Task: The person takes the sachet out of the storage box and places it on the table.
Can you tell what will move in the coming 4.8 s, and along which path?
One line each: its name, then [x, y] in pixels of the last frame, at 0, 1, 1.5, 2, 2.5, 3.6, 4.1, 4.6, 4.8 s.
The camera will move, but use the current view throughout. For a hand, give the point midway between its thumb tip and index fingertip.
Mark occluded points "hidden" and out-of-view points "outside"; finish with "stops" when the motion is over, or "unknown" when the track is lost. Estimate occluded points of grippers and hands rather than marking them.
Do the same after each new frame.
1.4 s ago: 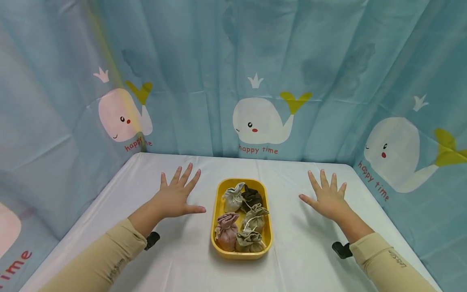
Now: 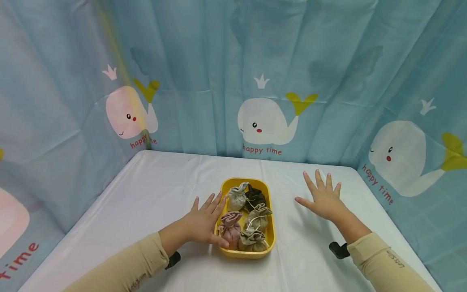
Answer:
khaki drawstring sachet: [252, 242] [252, 242] [252, 242] [252, 242] [252, 242] [252, 242] [253, 241] [257, 228] [259, 224]
right hand: [297, 186] [287, 185] [274, 193] [263, 205] [254, 226] [252, 239] [253, 236] [261, 221] [263, 216]

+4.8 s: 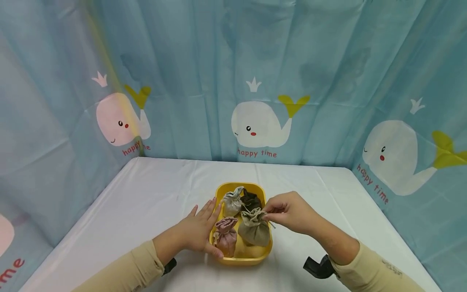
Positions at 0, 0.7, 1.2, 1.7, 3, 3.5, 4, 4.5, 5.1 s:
khaki drawstring sachet: [254, 229] [262, 208] [275, 192] [286, 185] [291, 196] stops
right hand: [259, 221] [269, 198] [283, 180] [293, 175] [296, 188] [293, 190] [293, 189] [291, 185] [284, 181]

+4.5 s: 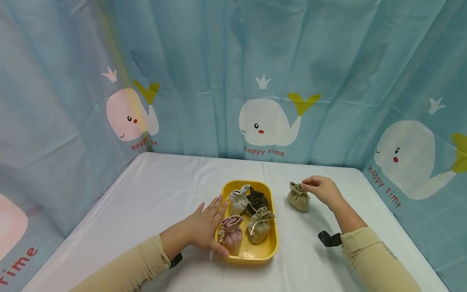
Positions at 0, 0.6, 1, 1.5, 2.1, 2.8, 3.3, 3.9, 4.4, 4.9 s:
khaki drawstring sachet: [259, 226] [259, 226] [259, 226] [259, 226] [259, 226] [259, 226] [259, 227] [260, 227] [264, 215] [269, 206]
right hand: [298, 185] [291, 181] [280, 185] [266, 196] [261, 206] [258, 217] [259, 218] [261, 217] [264, 205] [272, 195]

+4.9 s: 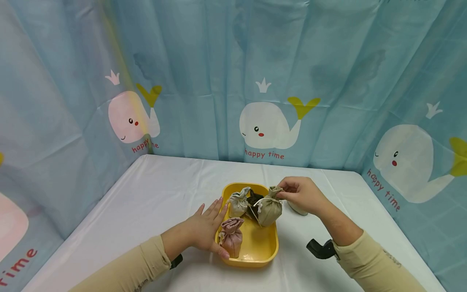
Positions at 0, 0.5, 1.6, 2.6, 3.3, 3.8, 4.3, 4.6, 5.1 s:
khaki drawstring sachet: [269, 208] [283, 199] [322, 180] [320, 191] [320, 192] [321, 191] [318, 196] stops
right hand: [272, 197] [286, 187] [330, 168] [326, 182] [328, 182] [329, 182] [324, 187] stops

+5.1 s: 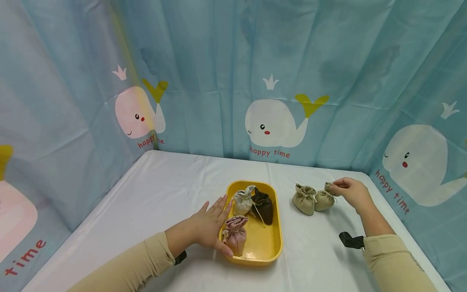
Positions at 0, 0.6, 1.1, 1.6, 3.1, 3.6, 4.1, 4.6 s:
right hand: [329, 185] [331, 178] [313, 175] [281, 186] [238, 220] stops

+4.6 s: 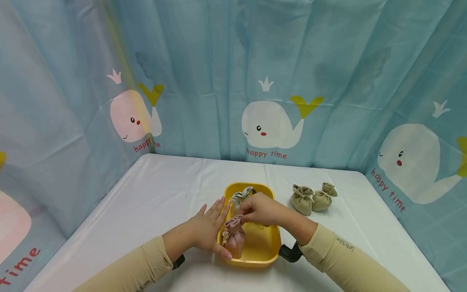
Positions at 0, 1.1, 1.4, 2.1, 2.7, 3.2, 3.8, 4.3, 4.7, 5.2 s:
pink drawstring sachet: [234, 237] [260, 210] [271, 200] [293, 195] [300, 200] [301, 206] [299, 212] stops
right hand: [235, 223] [262, 193] [276, 184] [301, 180] [307, 188] [309, 193] [306, 198] [304, 199] [305, 192] [301, 183]

